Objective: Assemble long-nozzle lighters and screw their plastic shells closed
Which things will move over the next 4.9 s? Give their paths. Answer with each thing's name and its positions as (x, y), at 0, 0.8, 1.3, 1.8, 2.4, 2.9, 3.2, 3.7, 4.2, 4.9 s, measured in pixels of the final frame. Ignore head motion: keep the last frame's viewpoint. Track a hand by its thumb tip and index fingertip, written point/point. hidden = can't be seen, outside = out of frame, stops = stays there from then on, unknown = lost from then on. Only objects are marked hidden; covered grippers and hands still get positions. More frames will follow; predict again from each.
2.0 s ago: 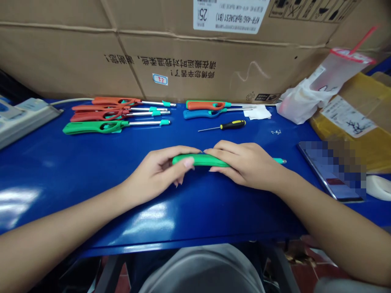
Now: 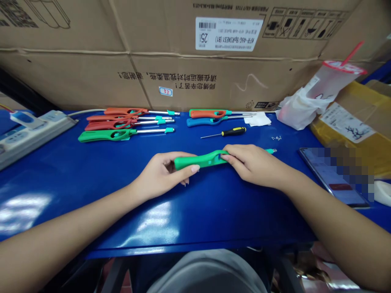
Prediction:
green long-nozzle lighter: (214, 159) (221, 161) (217, 167) (209, 177) (210, 162) (211, 161) (210, 159) (208, 166) stops
left hand: (202, 166)/(199, 162) (196, 169)/(197, 157) (196, 173)/(198, 163) (200, 179)/(202, 181) (191, 163)/(192, 160) (192, 169)/(195, 162) (189, 169)/(197, 161) (199, 174)/(206, 166) (197, 170)/(201, 165) (198, 169)/(198, 161)
right hand: (223, 157)/(227, 164) (220, 172)/(221, 160) (214, 169)/(214, 171) (205, 177)/(205, 178) (221, 161)/(215, 161) (220, 162)/(217, 159) (217, 164)/(213, 158) (213, 167)/(212, 167) (212, 168)/(209, 163) (222, 161)/(222, 162)

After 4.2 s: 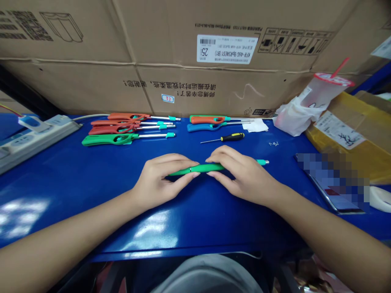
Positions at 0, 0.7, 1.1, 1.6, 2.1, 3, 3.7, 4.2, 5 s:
green long-nozzle lighter: (208, 168) (208, 168) (213, 163) (216, 165) (219, 167) (220, 167) (226, 178) stops
black and yellow screwdriver: (227, 138) (227, 138) (227, 138) (227, 138) (294, 110) (297, 116) (227, 139) (229, 143) (224, 148)
left hand: (197, 174)/(202, 169) (198, 173)/(198, 165) (194, 165)/(189, 168) (196, 175)/(194, 162) (195, 177)/(196, 164) (197, 177)/(198, 166) (199, 184)/(201, 167) (196, 178)/(199, 171) (195, 178)/(194, 180)
right hand: (212, 172)/(208, 167) (222, 165)/(221, 166) (230, 152)/(226, 153) (238, 141)/(238, 135) (303, 96)/(312, 98) (308, 93)/(319, 96) (226, 126)/(236, 118) (232, 130)/(241, 127) (225, 134)/(238, 131)

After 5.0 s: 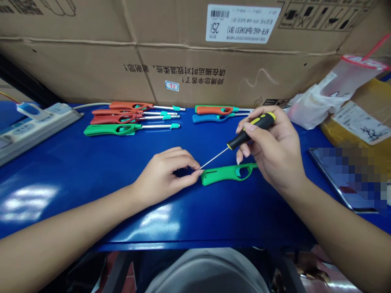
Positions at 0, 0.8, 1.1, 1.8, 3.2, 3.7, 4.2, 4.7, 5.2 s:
black and yellow screwdriver: (239, 139) (226, 156) (224, 157) (243, 151) (238, 154) (239, 155) (239, 155) (235, 158) (229, 155)
tiny metal screw: (200, 169) hidden hidden (208, 180) (211, 181) (210, 181) (210, 182) (209, 183) (212, 185)
left hand: (202, 171)/(201, 173) (192, 168)/(188, 172) (193, 169)/(188, 172) (210, 187)/(213, 174) (212, 189)/(215, 175) (212, 190)/(215, 176) stops
right hand: (240, 124)/(255, 120) (217, 162)/(227, 146) (211, 166)/(222, 137) (240, 140)/(244, 124) (223, 157)/(231, 140) (224, 159)/(234, 144) (225, 158)/(234, 144) (219, 163)/(227, 120) (222, 163)/(217, 115)

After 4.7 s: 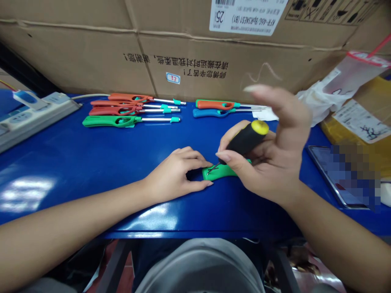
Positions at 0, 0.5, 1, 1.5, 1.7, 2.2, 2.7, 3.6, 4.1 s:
black and yellow screwdriver: (235, 147) (229, 145) (235, 147) (233, 147) (233, 147) (230, 147) (226, 145) (228, 143) (233, 148)
right hand: (219, 154)/(228, 109) (221, 154)/(219, 103) (228, 153)/(224, 119) (233, 150)/(222, 111) (226, 152)/(223, 114) (226, 152)/(217, 117) (229, 148)/(212, 113) (231, 143)/(217, 100) (223, 152)/(215, 124)

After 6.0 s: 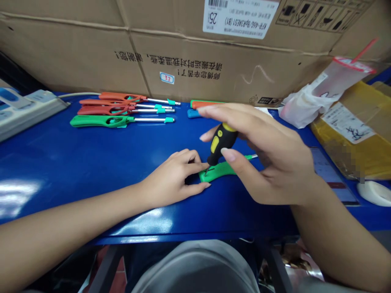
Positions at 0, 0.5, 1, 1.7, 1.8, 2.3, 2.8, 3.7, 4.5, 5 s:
green long-nozzle lighter: (227, 168) (227, 166) (227, 168) (224, 169) (226, 169) (224, 170) (224, 170) (228, 167) (223, 170) (211, 175)
black and yellow screwdriver: (218, 147) (222, 150) (218, 147) (216, 149) (218, 150) (222, 150) (221, 154) (219, 151) (211, 153) (236, 118)
left hand: (208, 183)/(212, 172) (208, 183)/(211, 172) (209, 183)/(212, 172) (209, 183)/(211, 174) (208, 183)/(211, 173) (208, 183)/(212, 173) (208, 183)/(212, 173) (209, 183)/(211, 173) (208, 181)/(207, 175) (182, 183)/(190, 169)
right hand: (221, 152)/(199, 124) (215, 157)/(204, 134) (222, 153)/(201, 130) (216, 157)/(200, 127) (219, 155)/(201, 128) (219, 158)/(204, 128) (221, 159)/(197, 131) (224, 152)/(201, 137) (218, 160)/(193, 144) (241, 127)/(242, 117)

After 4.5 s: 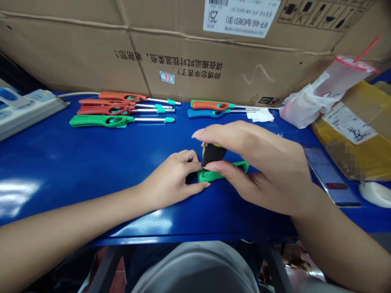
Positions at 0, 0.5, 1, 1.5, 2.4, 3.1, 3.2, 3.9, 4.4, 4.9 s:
green long-nozzle lighter: (224, 171) (211, 176) (212, 156) (196, 148) (202, 151) (199, 157) (199, 157) (206, 147) (207, 114) (215, 111)
black and yellow screwdriver: (211, 155) (237, 118) (232, 134) (230, 133) (230, 133) (230, 133) (230, 133) (230, 133) (232, 132) (228, 135)
left hand: (208, 182)/(207, 176) (182, 183)/(190, 170) (190, 160)/(191, 156) (190, 150)/(181, 156) (197, 147)/(178, 171) (196, 149)/(180, 169) (196, 148)/(179, 169) (192, 155)/(198, 146) (196, 121)/(194, 116) (208, 114)/(205, 110)
right hand: (218, 161)/(193, 145) (241, 127)/(243, 117) (250, 133)/(254, 140) (255, 151)/(253, 152) (228, 152)/(223, 150) (224, 155)/(223, 158) (223, 155)/(223, 159) (223, 147)/(220, 145) (230, 134)/(228, 132) (227, 141)/(222, 136)

